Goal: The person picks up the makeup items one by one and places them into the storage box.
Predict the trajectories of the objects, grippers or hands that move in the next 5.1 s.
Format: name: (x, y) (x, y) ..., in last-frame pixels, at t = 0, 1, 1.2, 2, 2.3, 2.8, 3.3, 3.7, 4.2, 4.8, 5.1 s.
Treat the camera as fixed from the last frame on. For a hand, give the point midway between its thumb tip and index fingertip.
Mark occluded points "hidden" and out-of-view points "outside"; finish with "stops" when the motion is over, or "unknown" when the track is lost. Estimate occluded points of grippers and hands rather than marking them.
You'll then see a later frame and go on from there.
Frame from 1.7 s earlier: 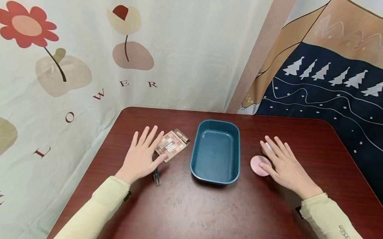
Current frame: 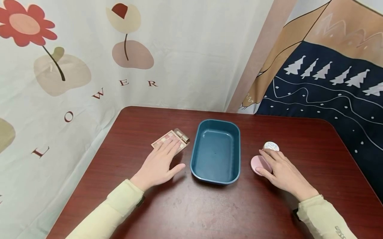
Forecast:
round pink compact: (260, 165) (260, 165) (260, 165) (261, 164) (261, 164) (259, 161) (254, 159) (249, 159) (240, 161) (229, 162) (226, 162)
left hand: (176, 154) (185, 163) (186, 163) (188, 164) stops
right hand: (253, 161) (252, 164) (252, 164) (253, 163) (254, 162) (251, 161) (246, 160) (241, 159) (231, 161) (220, 163) (216, 164)

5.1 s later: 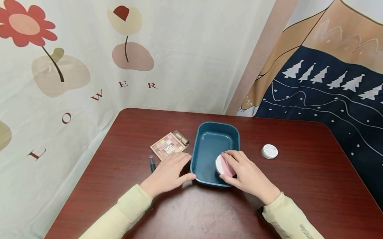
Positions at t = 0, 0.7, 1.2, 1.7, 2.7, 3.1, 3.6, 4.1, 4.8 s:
round pink compact: (226, 165) (222, 166) (221, 168) (221, 169) stops
right hand: (216, 166) (212, 167) (212, 170) (213, 172) (212, 170) (213, 168) (219, 160) (236, 152) (253, 147)

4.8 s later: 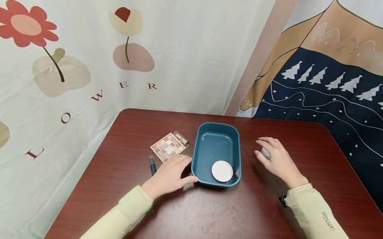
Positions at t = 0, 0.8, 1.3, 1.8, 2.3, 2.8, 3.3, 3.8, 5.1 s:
small round jar with white lid: (268, 152) (268, 152) (269, 152) (268, 152) (268, 151) (268, 152) (266, 150) (261, 147) (239, 147)
right hand: (252, 147) (260, 148) (261, 150) (262, 151) (263, 151) (263, 152) (261, 150) (255, 148) (233, 148)

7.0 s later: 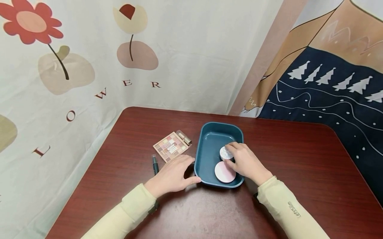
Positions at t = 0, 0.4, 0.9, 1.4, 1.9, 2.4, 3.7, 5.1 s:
right hand: (220, 154) (220, 153) (219, 154) (220, 154) (226, 157) (235, 156) (236, 174) (238, 176)

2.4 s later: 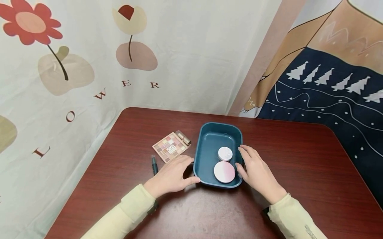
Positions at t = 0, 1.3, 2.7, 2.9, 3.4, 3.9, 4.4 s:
right hand: (233, 156) (235, 174) (237, 176) stops

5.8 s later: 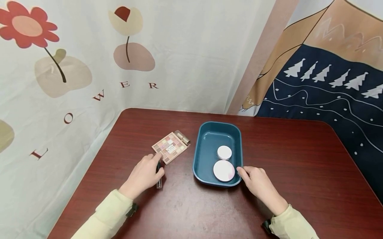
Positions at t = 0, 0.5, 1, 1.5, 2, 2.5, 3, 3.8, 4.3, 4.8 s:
slim dark makeup tube: (160, 173) (165, 169) (173, 166) (183, 162) (192, 161) (201, 162) (205, 163) (210, 167) stops
left hand: (155, 164) (160, 164) (169, 159) (181, 154) (191, 153) (199, 153) (204, 156) (210, 159) stops

